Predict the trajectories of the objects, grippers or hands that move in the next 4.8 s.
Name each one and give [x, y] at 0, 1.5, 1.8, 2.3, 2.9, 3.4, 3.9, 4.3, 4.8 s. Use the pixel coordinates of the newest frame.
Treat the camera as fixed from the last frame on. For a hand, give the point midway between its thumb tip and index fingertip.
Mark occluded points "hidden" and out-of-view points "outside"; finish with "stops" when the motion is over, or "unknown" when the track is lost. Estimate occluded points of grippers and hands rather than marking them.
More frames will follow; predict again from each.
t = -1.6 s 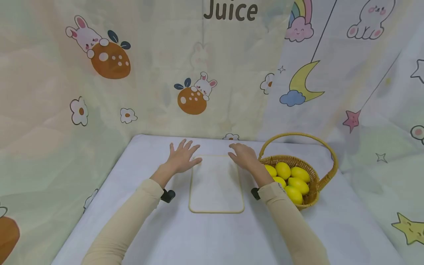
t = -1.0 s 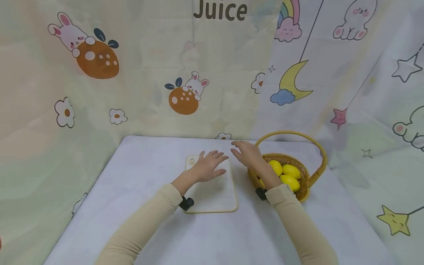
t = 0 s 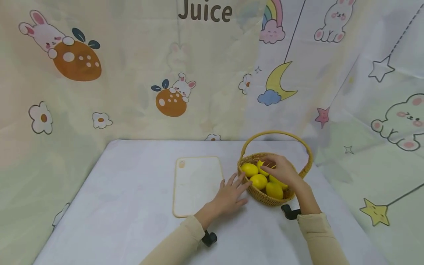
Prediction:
yellow lemon: [259, 181] [259, 181] [263, 181] [264, 183] [264, 174] [258, 173] [214, 172] [191, 174] [189, 171]
left hand: [252, 192] [255, 183] [268, 181] [268, 185] [269, 174] [263, 172] [219, 172] [194, 173] [190, 171]
right hand: [263, 165] [279, 188] [282, 191] [292, 192] [288, 191] stops

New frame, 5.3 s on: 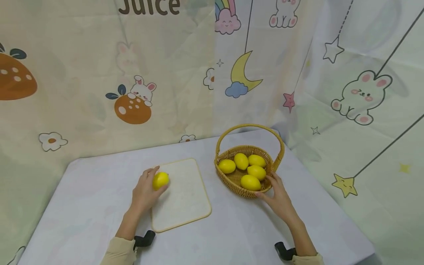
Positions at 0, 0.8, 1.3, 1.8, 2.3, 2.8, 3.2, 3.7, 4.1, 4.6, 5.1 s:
yellow lemon: [227, 166] [227, 166] [230, 167] [233, 168] [219, 163] [176, 176] [166, 190] [164, 195] [164, 196] stops
left hand: [163, 176] [225, 171] [239, 167] [236, 170] [223, 163] [181, 176] [170, 191] [168, 195] unknown

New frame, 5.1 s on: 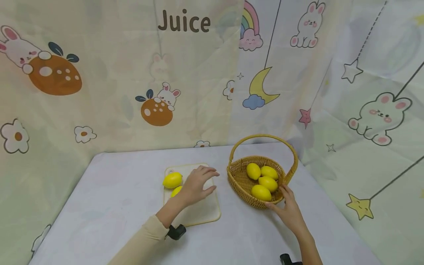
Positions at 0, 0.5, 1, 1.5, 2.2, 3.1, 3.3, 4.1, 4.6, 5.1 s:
yellow lemon: [261, 193] [261, 193] [266, 193] [266, 193] [252, 178] [194, 170] [196, 174] [196, 176] stops
left hand: [219, 182] [267, 187] [275, 195] [273, 199] [259, 179] [199, 172] [201, 176] [201, 177] [207, 169] [230, 168]

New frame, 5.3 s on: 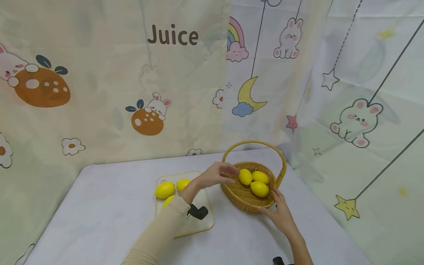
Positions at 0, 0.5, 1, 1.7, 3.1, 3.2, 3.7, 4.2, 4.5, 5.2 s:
yellow lemon: [259, 189] [259, 189] [261, 189] [261, 192] [259, 188] [257, 184] [224, 179] [200, 191] [197, 202] [196, 205]
left hand: [238, 178] [263, 184] [269, 187] [269, 194] [264, 184] [262, 181] [227, 176] [202, 188] [200, 201] [201, 207]

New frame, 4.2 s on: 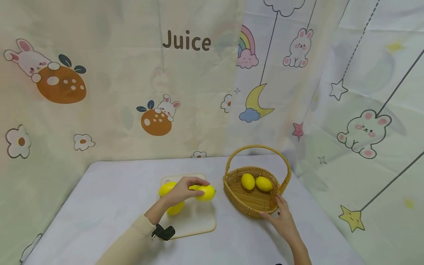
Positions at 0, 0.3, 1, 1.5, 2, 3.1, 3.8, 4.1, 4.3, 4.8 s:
yellow lemon: [205, 192] [201, 203] [200, 206] stops
left hand: [208, 190] [205, 202] [205, 208] [205, 205] [219, 194] [258, 178] [259, 180] [259, 183] [258, 185] [261, 188]

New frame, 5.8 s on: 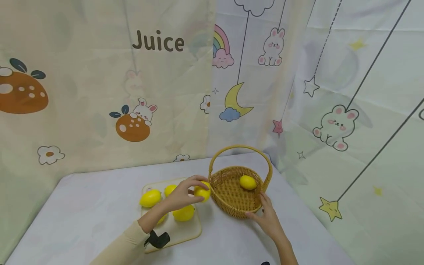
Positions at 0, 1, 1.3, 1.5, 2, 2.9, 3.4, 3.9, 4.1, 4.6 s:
yellow lemon: [202, 191] [163, 231] [164, 231] [164, 232] [164, 232] [165, 227] stops
left hand: [208, 196] [169, 237] [169, 239] [170, 239] [170, 239] [171, 227] [217, 196] [245, 177] [248, 177] [252, 178]

